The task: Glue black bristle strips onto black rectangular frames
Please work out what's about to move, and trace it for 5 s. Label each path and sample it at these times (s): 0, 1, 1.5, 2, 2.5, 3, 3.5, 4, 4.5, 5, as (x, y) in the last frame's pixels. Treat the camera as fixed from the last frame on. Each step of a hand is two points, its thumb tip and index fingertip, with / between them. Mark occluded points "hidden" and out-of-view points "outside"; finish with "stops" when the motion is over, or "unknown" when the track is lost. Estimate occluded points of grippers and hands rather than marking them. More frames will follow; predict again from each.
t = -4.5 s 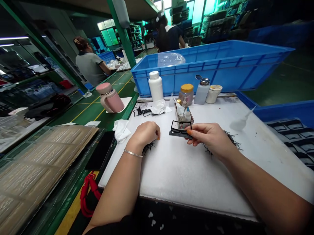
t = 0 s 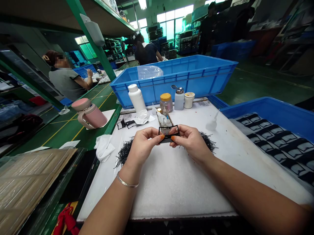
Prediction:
right hand: (171, 137)/(170, 134) (170, 138)/(171, 134) (170, 137)/(171, 134) (169, 137)/(170, 135) (170, 137)/(169, 135) (172, 138)/(171, 136) (171, 137)/(170, 136) (171, 137)/(171, 137) (174, 132)/(168, 132) (175, 132)/(168, 131)

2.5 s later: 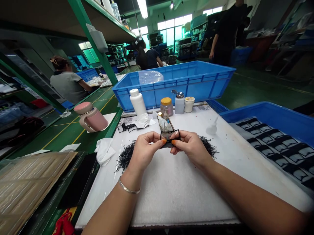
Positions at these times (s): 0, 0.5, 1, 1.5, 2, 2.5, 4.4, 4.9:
black rectangular frame: (170, 138) (170, 138) (170, 138) (171, 139) (167, 136) (166, 137) hidden (170, 132)
right hand: (171, 141)/(170, 140) (173, 142)/(172, 140) (172, 142)/(171, 140) (172, 142)/(172, 141) (175, 137)/(169, 136) (176, 136)/(169, 135) unknown

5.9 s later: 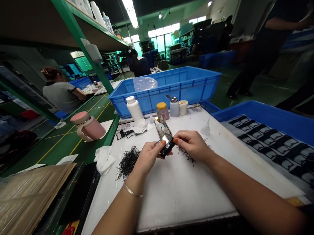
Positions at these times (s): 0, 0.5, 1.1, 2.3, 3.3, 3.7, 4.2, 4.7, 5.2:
black rectangular frame: (166, 146) (166, 152) (158, 143) (148, 142) (158, 144) stops
translucent glue squeeze bottle: (206, 129) (206, 129) hidden (187, 118) (181, 138) (181, 138) (181, 138) (181, 138) (184, 135)
left hand: (166, 141)/(171, 149) (169, 148)/(165, 157) (160, 139)/(157, 150) (149, 136)/(148, 147) (160, 141)/(158, 151) stops
right hand: (174, 140)/(173, 144) (173, 144)/(173, 149) (218, 107)/(217, 107) (188, 113)/(191, 116) (175, 140)/(175, 139) (174, 140)/(175, 138) (174, 140)/(175, 139) (174, 139)/(174, 138) (180, 135)/(178, 135)

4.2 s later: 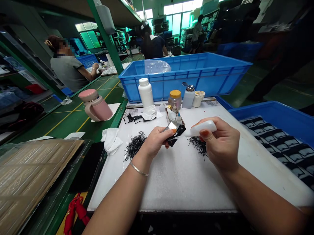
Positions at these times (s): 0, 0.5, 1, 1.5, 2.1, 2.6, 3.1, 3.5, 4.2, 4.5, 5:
black rectangular frame: (175, 133) (174, 133) (174, 133) (175, 133) (175, 133) (175, 133) (175, 133) (175, 133) (175, 134) (173, 132) (162, 125)
translucent glue squeeze bottle: (204, 128) (204, 128) (209, 125) (204, 127) (205, 127) (214, 121) (212, 122) (212, 122) (225, 112) (226, 108) (213, 121)
left hand: (177, 130)/(171, 140) (177, 130)/(172, 140) (177, 130)/(171, 141) (178, 130)/(172, 141) (178, 130)/(172, 141) (178, 130)/(172, 140) (178, 130)/(172, 140) (178, 130)/(172, 141) (177, 130)/(172, 141) (176, 129)/(171, 138) (164, 121)/(161, 132)
right hand: (199, 128)/(197, 128) (200, 128)/(197, 127) (208, 124)/(202, 124) (201, 127)/(198, 127) (203, 127)/(199, 126) (212, 119)/(207, 120) (209, 120)/(206, 121) (209, 120)/(205, 121) (228, 107)/(221, 110) (217, 112)/(225, 107) (223, 107)/(231, 99)

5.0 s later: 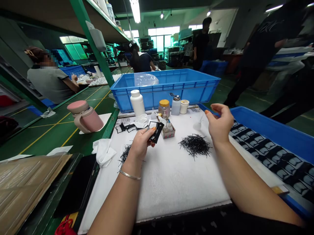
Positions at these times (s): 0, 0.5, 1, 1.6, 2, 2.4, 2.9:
black rectangular frame: (155, 131) (155, 130) (158, 133) (161, 135) stops
thin metal pick: hidden hidden (181, 124) (173, 129) (176, 127) stops
left hand: (157, 127)/(155, 137) (147, 121)/(154, 140) (151, 122)/(156, 142) (157, 124)/(159, 144) stops
right hand: (203, 113)/(208, 106) (165, 124)/(165, 125) (191, 111)/(189, 114) (181, 119)/(178, 122) (187, 115)/(183, 118) stops

